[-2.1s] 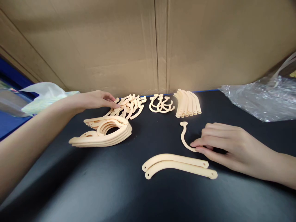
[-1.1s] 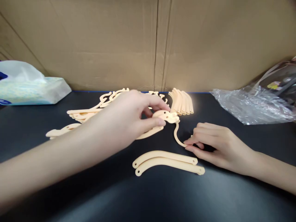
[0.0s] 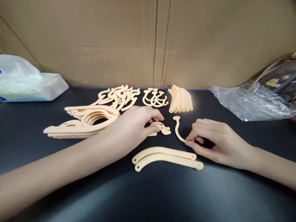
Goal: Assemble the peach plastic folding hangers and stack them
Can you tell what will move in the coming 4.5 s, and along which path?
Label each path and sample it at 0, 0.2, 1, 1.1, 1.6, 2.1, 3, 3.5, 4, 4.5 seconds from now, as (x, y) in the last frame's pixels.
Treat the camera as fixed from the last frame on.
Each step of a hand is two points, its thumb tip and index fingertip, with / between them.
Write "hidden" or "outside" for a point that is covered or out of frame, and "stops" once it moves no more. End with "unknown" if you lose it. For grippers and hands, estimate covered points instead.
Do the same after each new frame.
peach hanger hook: (178, 133) (178, 133) (178, 133) (178, 133) (178, 133) (178, 133) (178, 133) (178, 134) (182, 137) (194, 126)
left hand: (160, 126)/(162, 122) (161, 125)/(162, 122) (150, 132)/(143, 135) (150, 131)/(143, 134) (150, 128)/(144, 133) (154, 147)/(155, 129) (151, 190)/(149, 124) (150, 185)/(148, 124) (150, 184)/(149, 124) (151, 175)/(151, 159)
right hand: (189, 142)/(191, 146) (190, 143)/(191, 145) (189, 142)/(191, 145) (189, 142)/(191, 146) (190, 141)/(191, 144) (190, 141)/(191, 145) (188, 140)/(191, 144) (193, 127)/(179, 123) (190, 127)/(182, 127) (198, 122)/(195, 125)

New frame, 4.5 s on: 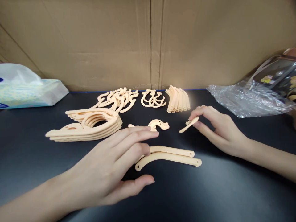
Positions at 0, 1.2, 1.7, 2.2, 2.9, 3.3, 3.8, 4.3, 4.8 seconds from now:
peach hanger hook: (191, 124) (197, 111) (198, 112) (197, 114) (197, 114) (197, 114) (197, 115) (196, 113) (182, 110)
long curved peach hanger arm: (168, 157) (171, 164) (164, 165) (150, 162) (131, 158) (135, 150) (137, 154) (139, 143) (147, 141)
long curved peach hanger arm: (163, 149) (163, 149) (163, 149) (163, 149) (163, 149) (163, 149) (167, 155) stops
left hand: (150, 173)/(150, 158) (146, 166)/(147, 165) (142, 147)/(147, 140) unknown
right hand: (194, 121)/(191, 123) (194, 115)/(193, 120) (193, 116)/(195, 121) (194, 120)/(197, 124) (193, 118)/(196, 123) (193, 120)/(195, 122) (193, 120)/(194, 123) (194, 119)/(195, 122) (173, 120)/(185, 119)

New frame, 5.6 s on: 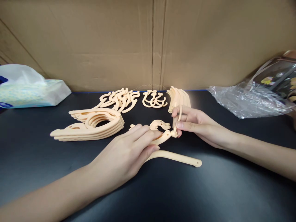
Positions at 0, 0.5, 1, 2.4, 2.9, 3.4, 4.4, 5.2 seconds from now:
peach hanger hook: (180, 113) (178, 114) (176, 116) (178, 116) (179, 116) (178, 116) (165, 110) (152, 113)
long curved peach hanger arm: (156, 141) (157, 141) (158, 143) (159, 143) (159, 143) (159, 143) (138, 153) (129, 162)
long curved peach hanger arm: (169, 155) (169, 155) (169, 155) (169, 155) (169, 155) (169, 155) (172, 158) (177, 138)
left hand: (154, 145)/(161, 139) (155, 145)/(162, 138) (156, 146)/(163, 140) (157, 147)/(163, 140) (158, 149)/(163, 141) (158, 147)/(164, 139) (153, 148)/(158, 134) (154, 131)/(152, 143)
right hand: (174, 125)/(173, 119) (174, 125)/(170, 113) (172, 128)/(164, 113) (171, 128)/(168, 108) (171, 127)/(169, 108) (170, 128)/(169, 109) (170, 169)/(171, 154) (175, 140)/(170, 138)

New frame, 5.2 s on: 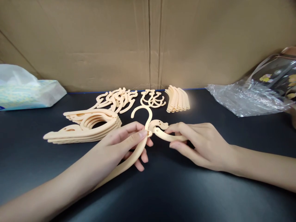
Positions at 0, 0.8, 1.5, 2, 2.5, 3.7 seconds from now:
peach hanger hook: (149, 113) (155, 118) (156, 119) (159, 120) (160, 120) (165, 123)
long curved peach hanger arm: (125, 165) (125, 173) (126, 172) (129, 171) (131, 172) (135, 172)
long curved peach hanger arm: (176, 138) (174, 145) (173, 151) (175, 152) (174, 154) (183, 146)
left hand: (152, 132)/(150, 144) (155, 140)/(155, 144) (157, 145)/(153, 150) (157, 146)/(157, 149) (159, 146)/(156, 153) (166, 144)/(159, 156)
right hand: (174, 141)/(169, 139) (168, 150)/(169, 143) (169, 156)/(170, 149) (169, 154)/(172, 151) (167, 158)/(169, 152) (163, 155)/(170, 159)

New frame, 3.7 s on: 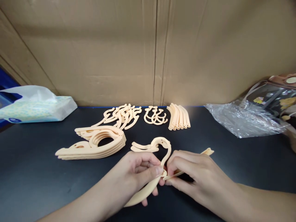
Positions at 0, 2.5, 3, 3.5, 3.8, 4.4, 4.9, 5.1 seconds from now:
peach hanger hook: (168, 145) (163, 148) (162, 148) (162, 147) (160, 145) (159, 141) (164, 149) (164, 148)
long curved peach hanger arm: (141, 195) (131, 202) (132, 201) (133, 200) (132, 197) (122, 199) (129, 206) (131, 205)
long curved peach hanger arm: (186, 169) (191, 191) (191, 192) (183, 193) (184, 185) (180, 173) (185, 175) (186, 178)
left hand: (170, 167)/(163, 178) (173, 185)/(159, 174) (171, 185)/(158, 174) (170, 181)/(158, 174) (167, 177)/(157, 174) (159, 160)/(166, 163) (166, 173)/(163, 180) (168, 176)/(161, 182)

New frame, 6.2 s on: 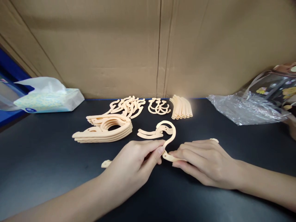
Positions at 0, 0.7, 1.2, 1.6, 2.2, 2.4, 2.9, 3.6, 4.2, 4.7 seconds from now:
peach hanger hook: (173, 129) (177, 133) (177, 134) (176, 131) (179, 129) (178, 125) (180, 131) (183, 127) (183, 129) (185, 130)
long curved peach hanger arm: (136, 162) (133, 162) (135, 159) (134, 160) (160, 165) (160, 160) (169, 155) (186, 154) (189, 153) (188, 152)
long curved peach hanger arm: (188, 157) (186, 158) (180, 140) (179, 140) (184, 133) (186, 131) (184, 130) (185, 125) stops
left hand: (166, 151)/(162, 164) (165, 163)/(169, 153) (167, 166)/(166, 159) (167, 164)/(165, 160) (169, 170)/(166, 161) (168, 166)/(165, 159) (165, 155)/(166, 152) (166, 158)/(175, 153) (165, 155)/(171, 144) (164, 153)/(166, 135)
right hand: (177, 163)/(172, 161) (176, 164)/(173, 161) (185, 151)/(186, 154) (181, 159)/(172, 149) (182, 139)/(184, 145) (183, 137)/(181, 137) (190, 135)/(178, 123) (199, 128)/(182, 121) (202, 129)/(184, 125) (187, 140)/(185, 137)

